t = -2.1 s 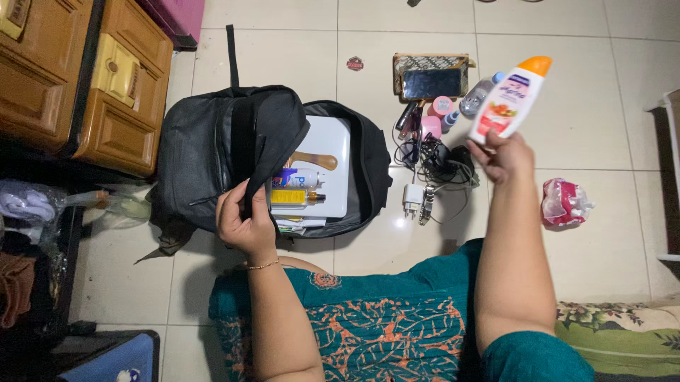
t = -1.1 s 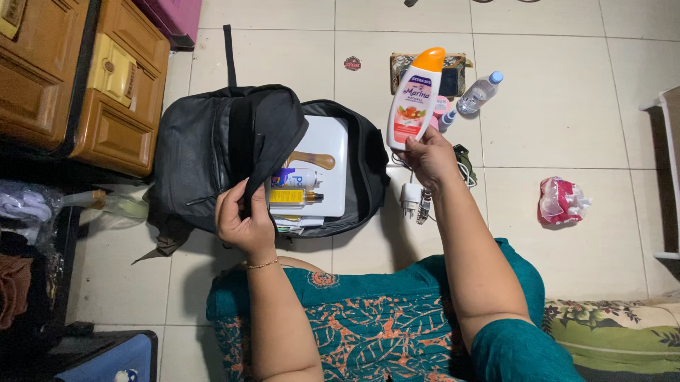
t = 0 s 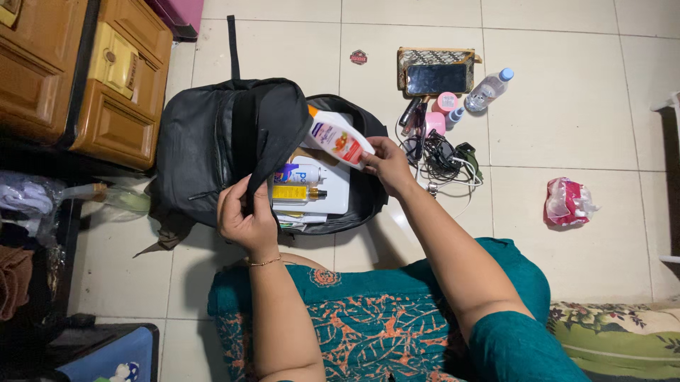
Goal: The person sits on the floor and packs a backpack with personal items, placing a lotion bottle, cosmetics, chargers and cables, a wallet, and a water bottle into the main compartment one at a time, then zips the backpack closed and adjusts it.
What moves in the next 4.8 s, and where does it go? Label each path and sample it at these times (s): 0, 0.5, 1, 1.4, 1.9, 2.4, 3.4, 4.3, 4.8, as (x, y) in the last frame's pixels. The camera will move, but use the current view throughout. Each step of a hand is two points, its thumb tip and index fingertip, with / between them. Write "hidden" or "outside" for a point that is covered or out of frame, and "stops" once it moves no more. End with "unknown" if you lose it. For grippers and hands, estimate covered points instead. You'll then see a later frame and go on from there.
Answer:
white lotion bottle with orange cap: (338, 138) (323, 149) (315, 149) (311, 149) (307, 150) stops
dark sunglasses: (412, 147) (412, 147) (412, 147) (412, 147) (412, 147) (412, 147) (413, 128) (394, 102) (366, 111)
right hand: (364, 152)/(363, 144) (348, 154)/(345, 143) (341, 149)/(346, 142) (338, 149)/(338, 144) (335, 149)/(329, 147) (417, 126)/(420, 127) (420, 145)/(426, 145) (414, 121)/(412, 116) (393, 127)/(391, 119)

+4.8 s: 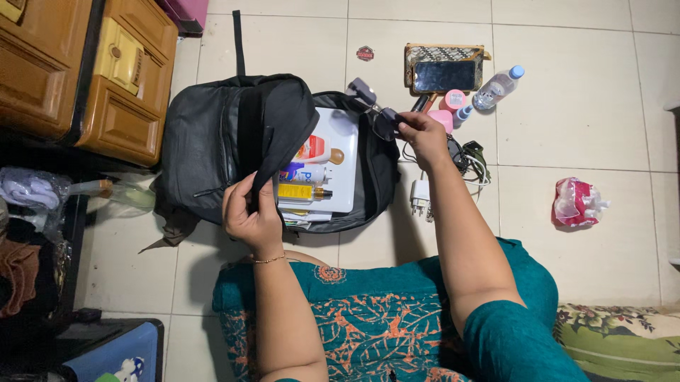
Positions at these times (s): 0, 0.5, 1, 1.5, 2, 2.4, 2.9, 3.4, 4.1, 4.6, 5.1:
dark sunglasses: (374, 108) (343, 124) (337, 119) (330, 118) (327, 117) stops
right hand: (401, 125)/(399, 116) (376, 129)/(374, 124) (367, 123)/(367, 118) (349, 118)/(348, 113) (341, 118)/(340, 114) (333, 117)/(333, 112) (336, 118)/(335, 109) (383, 129)/(385, 119) (474, 156)/(471, 153) (478, 182)/(485, 182) (444, 193)/(447, 190)

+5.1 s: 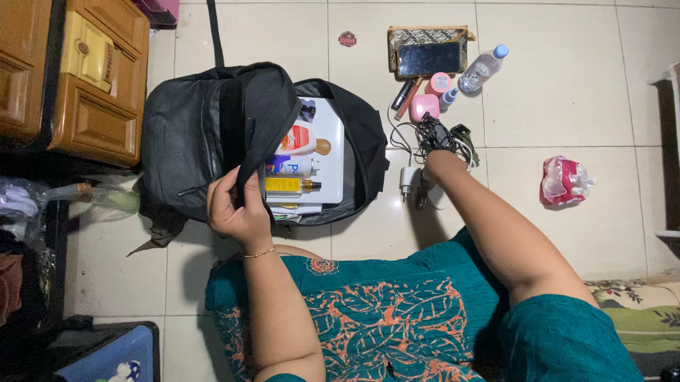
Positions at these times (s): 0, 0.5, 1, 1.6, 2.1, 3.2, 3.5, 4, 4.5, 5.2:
silver metal wristwatch: (423, 190) (426, 183) (421, 170) (392, 147) (369, 140) (344, 136) (339, 144) (331, 149) (333, 148) (339, 143)
right hand: (432, 180)/(435, 177) (432, 172)/(432, 170) (434, 167)/(427, 164) (407, 128)/(399, 138) (384, 134)/(379, 133) (372, 130)/(359, 133) (362, 143)/(355, 142) (360, 151)/(356, 144) (366, 145)/(364, 145) (368, 142)/(366, 127)

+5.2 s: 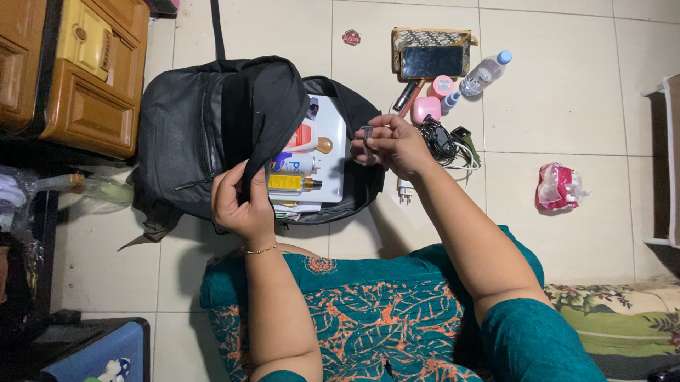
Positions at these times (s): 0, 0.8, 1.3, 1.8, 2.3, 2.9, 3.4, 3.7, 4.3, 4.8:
silver metal wristwatch: (365, 141) (367, 139) (373, 138) (373, 138) (373, 140) (363, 145) (359, 152) (354, 151) (335, 142) (285, 129)
left hand: (260, 167)/(249, 162) (259, 166)/(249, 163) (259, 166)/(249, 162) (259, 166)/(248, 162) (260, 166)/(248, 161) (255, 166)/(244, 162) (256, 166)/(246, 162) (255, 165)/(245, 162) (252, 165)/(241, 162) (233, 169)/(225, 168)
right hand: (372, 141)/(370, 126) (369, 145)/(361, 126) (374, 132)/(379, 125) (369, 141)/(371, 126) (373, 136)/(375, 123) (369, 146)/(362, 133) (376, 131)/(359, 134) (364, 133)/(356, 135) (334, 139)/(331, 136) (284, 125)/(278, 122)

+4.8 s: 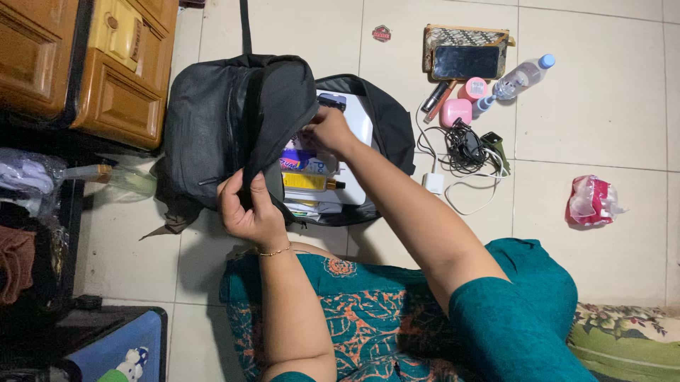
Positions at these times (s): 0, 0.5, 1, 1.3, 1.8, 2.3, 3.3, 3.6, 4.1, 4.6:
silver metal wristwatch: (307, 132) (305, 138) (302, 145) stops
smartwatch with green strap: (493, 144) (493, 144) (493, 144) (493, 144) (493, 144) (496, 145) (470, 115) (461, 119) (464, 110) (447, 108)
right hand: (305, 126)/(300, 122) (284, 132)/(278, 120) (391, 134)/(390, 125) (478, 123)/(479, 118) (500, 161)/(498, 153) (498, 149)/(509, 140) (461, 124)/(464, 103) (453, 124)/(453, 114) (458, 116)/(451, 106) (450, 121)/(445, 110)

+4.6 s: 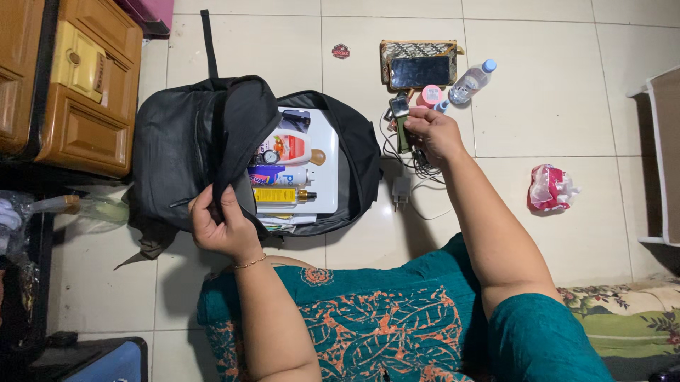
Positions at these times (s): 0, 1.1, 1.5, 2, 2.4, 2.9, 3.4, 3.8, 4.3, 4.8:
smartwatch with green strap: (399, 109) (354, 131) (334, 136) (286, 141) (268, 149) stops
right hand: (410, 122)/(405, 112) (373, 143)/(366, 135) (351, 149)/(346, 141) (308, 148)/(301, 143) (278, 151)/(268, 147) (262, 150)/(258, 133) (323, 130)/(319, 117) (420, 156)/(421, 150) (456, 143)/(456, 141) (425, 151)/(443, 135)

